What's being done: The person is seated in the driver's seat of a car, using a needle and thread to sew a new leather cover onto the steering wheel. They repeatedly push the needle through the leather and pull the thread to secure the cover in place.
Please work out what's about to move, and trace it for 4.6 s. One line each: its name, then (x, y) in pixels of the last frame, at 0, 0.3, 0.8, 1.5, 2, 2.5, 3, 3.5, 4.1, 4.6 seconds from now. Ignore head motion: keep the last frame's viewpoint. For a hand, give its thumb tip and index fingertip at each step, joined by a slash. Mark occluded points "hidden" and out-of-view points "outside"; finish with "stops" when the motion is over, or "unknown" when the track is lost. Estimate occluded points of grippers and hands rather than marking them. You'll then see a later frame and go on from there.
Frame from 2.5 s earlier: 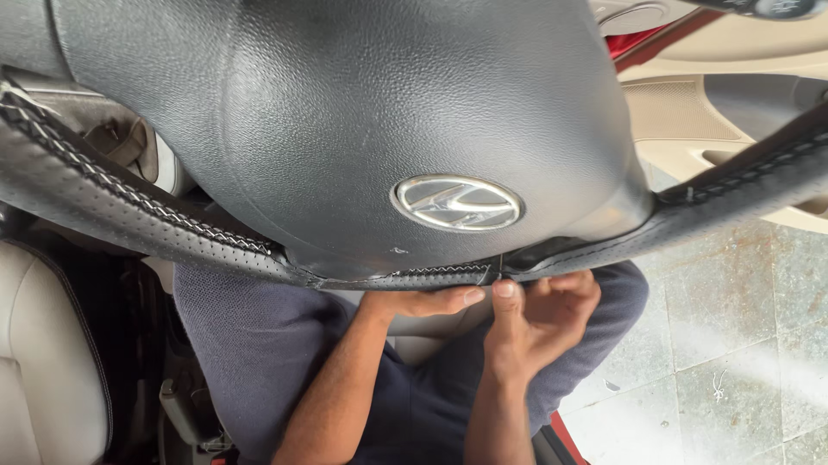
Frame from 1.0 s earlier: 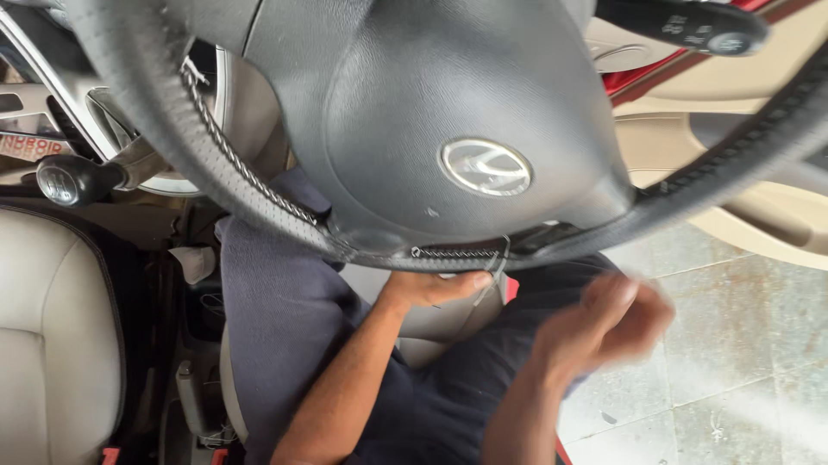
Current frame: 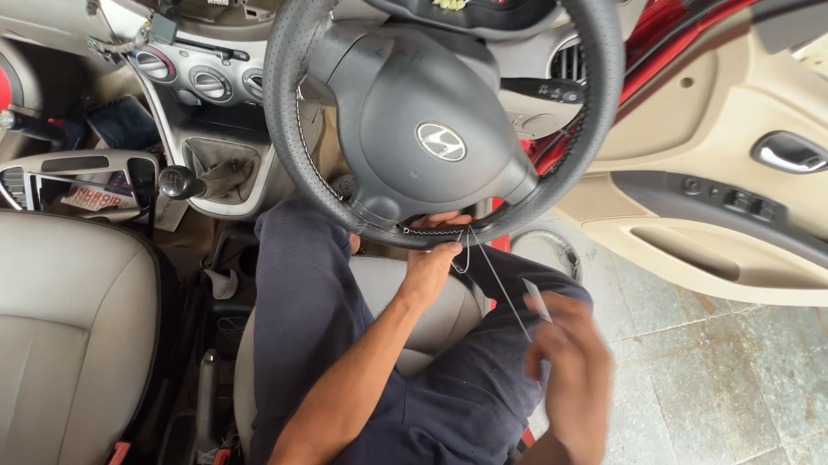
sewing needle with white thread: (537, 302) (433, 410) (431, 450) (548, 299) (484, 251) (485, 249) (480, 252) (480, 251) (488, 248) (480, 244)
left hand: (460, 247)/(454, 213) (463, 233)/(455, 204) (469, 228)/(466, 214) (472, 240)/(474, 217) (465, 285)/(464, 282) (468, 285)/(480, 281) (465, 277)/(466, 276) (475, 286)/(469, 288) (470, 279)/(476, 271) (466, 279)/(466, 252)
right hand: (530, 336)/(526, 326) (451, 426)/(445, 426) outside (576, 294)/(557, 300) (489, 254)/(481, 275) (488, 252)/(476, 264) (480, 259)/(464, 283) (475, 258)/(458, 281) (497, 255)/(482, 278) (477, 258)/(489, 252)

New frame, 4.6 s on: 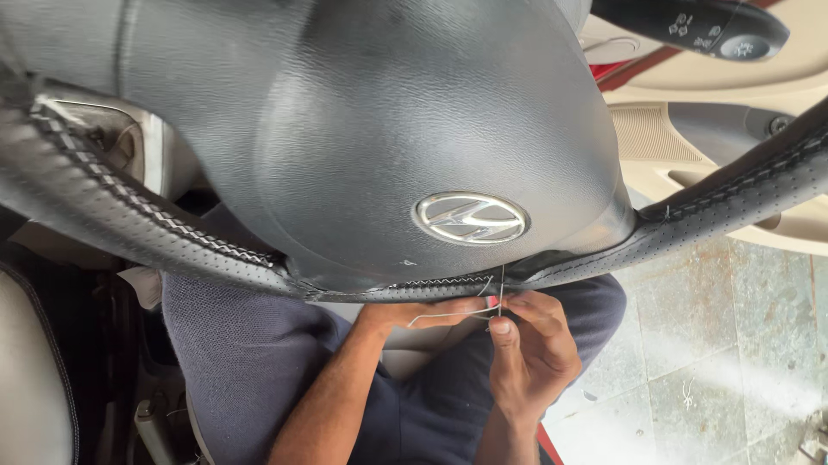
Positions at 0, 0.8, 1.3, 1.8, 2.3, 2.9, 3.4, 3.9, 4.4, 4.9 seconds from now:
sewing needle with white thread: (501, 291) (506, 274) (505, 277) hidden hidden outside outside outside (730, 386) (629, 345)
left hand: (469, 289)/(472, 261) (476, 309)/(484, 284) (481, 300)/(487, 273) (478, 303)/(481, 285) (475, 296)/(469, 252) (493, 298)/(483, 236) (496, 285)/(488, 236) (502, 273)/(493, 243) (508, 287)/(516, 251) (502, 285)/(501, 251)
right hand: (497, 317)/(513, 306) (573, 277)/(563, 254) (522, 178)/(518, 171) (555, 200)/(552, 197) (476, 298)/(501, 269) outside outside outside (754, 424)/(730, 418) (673, 376)/(638, 372)

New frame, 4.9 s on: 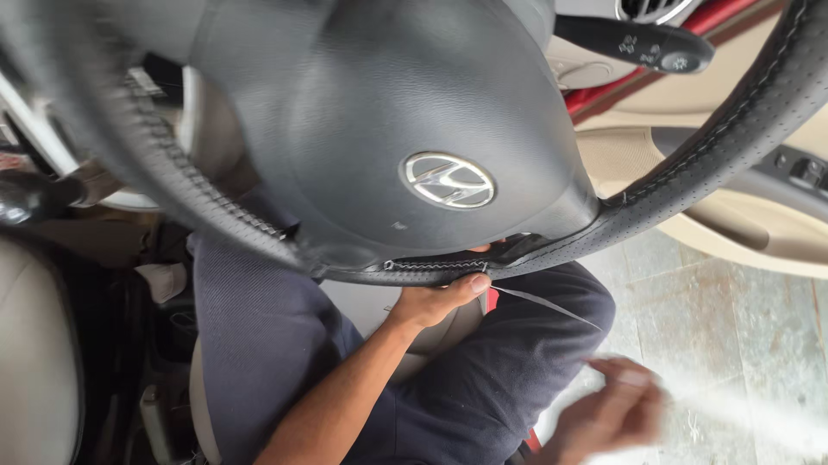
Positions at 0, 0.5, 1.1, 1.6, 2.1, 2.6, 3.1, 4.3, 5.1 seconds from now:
sewing needle with white thread: (598, 336) (501, 294) (500, 291) (494, 277) (497, 283) (498, 273) (500, 278) (502, 285) hidden
left hand: (483, 279)/(482, 249) (480, 297)/(488, 287) (487, 297)/(494, 291) (484, 304)/(486, 303) (485, 305)/(482, 291) (481, 300)/(483, 291) (478, 301)/(481, 294) (480, 317)/(495, 294) (471, 287)/(469, 263)
right hand: (642, 369)/(612, 367) (508, 307)/(502, 318) (505, 305)/(497, 319) (491, 292)/(487, 302) (493, 306)/(478, 317) (506, 296)/(488, 301) (495, 299)/(511, 300) (505, 207)/(507, 200) (473, 295)/(494, 273)

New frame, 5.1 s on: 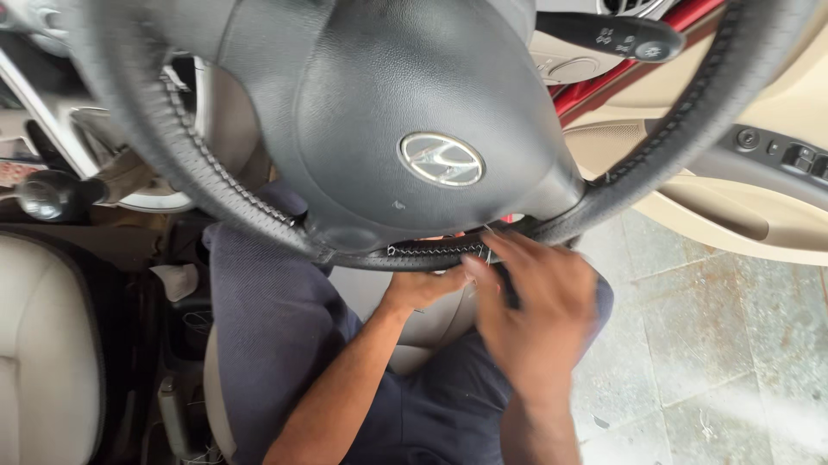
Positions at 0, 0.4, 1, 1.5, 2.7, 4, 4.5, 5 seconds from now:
sewing needle with white thread: hidden hidden hidden outside (587, 327) (509, 266) (511, 260) (511, 271)
left hand: (474, 273)/(472, 250) (468, 255)/(457, 221) (494, 275)/(477, 213) (498, 259)/(487, 217) (491, 271)/(496, 236) (487, 295)/(494, 282) (488, 287)/(489, 261) (475, 277)/(475, 265)
right hand: (477, 270)/(497, 249) (470, 238)/(482, 226) (520, 334)/(504, 327) outside (599, 353)/(579, 354) (495, 287)/(509, 283) (501, 277)/(506, 281) (496, 294)/(511, 281)

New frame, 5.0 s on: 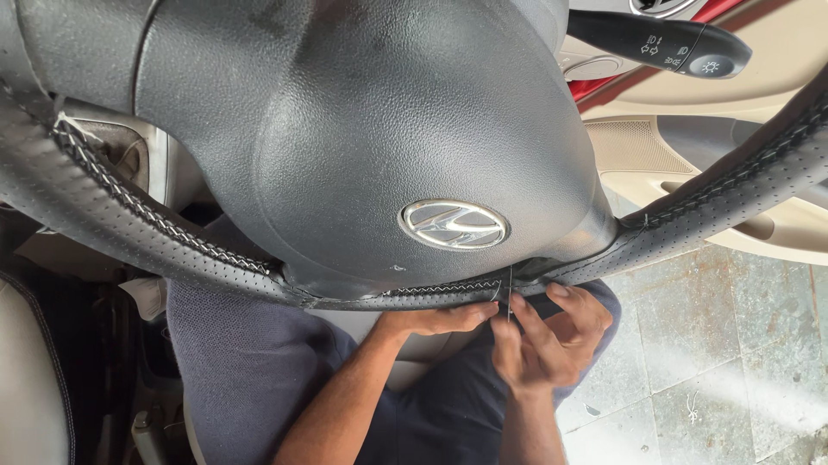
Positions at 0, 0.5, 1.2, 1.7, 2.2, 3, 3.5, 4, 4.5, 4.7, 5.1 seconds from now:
sewing needle with white thread: (510, 292) (510, 284) (503, 273) hidden hidden outside outside outside (652, 389) (534, 332) (528, 320)
left hand: (469, 276)/(469, 266) (489, 306)/(494, 292) (488, 307)/(497, 286) (496, 315)/(496, 320) (493, 296)/(485, 281) (502, 299)/(485, 230) (498, 285)/(485, 255) (514, 280)/(510, 243) (506, 307)/(515, 259) (507, 312)/(510, 261) (506, 326)/(513, 275)
right hand: (495, 319)/(511, 303) (509, 307)/(553, 308) (513, 204)/(509, 185) (504, 214)/(493, 193) (595, 295)/(594, 290) outside outside outside (656, 409)/(633, 401) (544, 354)/(534, 369) (532, 339)/(522, 356)

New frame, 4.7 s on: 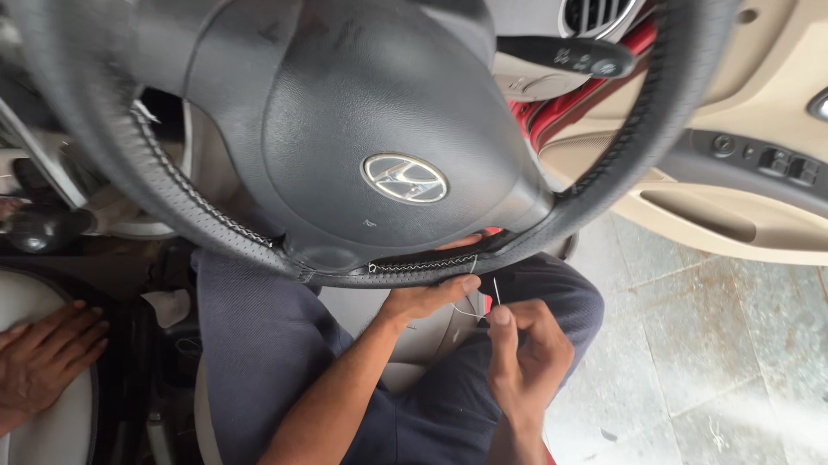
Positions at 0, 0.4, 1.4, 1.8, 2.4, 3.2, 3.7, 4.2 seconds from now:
sewing needle with white thread: (497, 292) (490, 280) (494, 277) (496, 273) (491, 273) (496, 259) (497, 277) (498, 273)
left hand: (476, 279)/(479, 236) (476, 294)/(483, 251) (481, 311)/(484, 287) (478, 304)/(473, 296) (475, 311)/(478, 309) (476, 287)/(475, 284) (483, 313)/(475, 314) (482, 296)/(497, 273)
right hand: (505, 310)/(498, 326) (493, 294)/(486, 313) (496, 301)/(486, 299) (497, 292)/(512, 282) (489, 295)/(510, 296) (535, 238)/(518, 217) (512, 214)/(500, 198) (492, 218)/(481, 203)

